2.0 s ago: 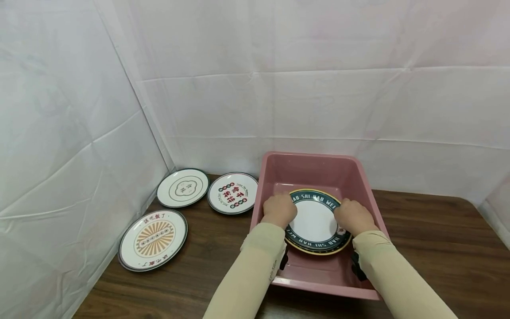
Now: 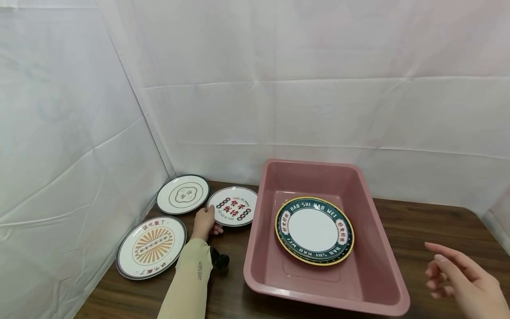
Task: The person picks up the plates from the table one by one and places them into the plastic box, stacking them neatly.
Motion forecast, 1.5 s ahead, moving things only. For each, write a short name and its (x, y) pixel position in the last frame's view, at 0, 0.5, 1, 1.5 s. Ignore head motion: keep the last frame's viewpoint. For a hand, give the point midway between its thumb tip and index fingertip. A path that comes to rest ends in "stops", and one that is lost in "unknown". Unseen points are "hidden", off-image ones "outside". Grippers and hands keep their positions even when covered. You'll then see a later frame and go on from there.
white plate with large red characters: (233, 206) (220, 201) (227, 198) hidden
left hand: (217, 207) (204, 202) (207, 190) unknown

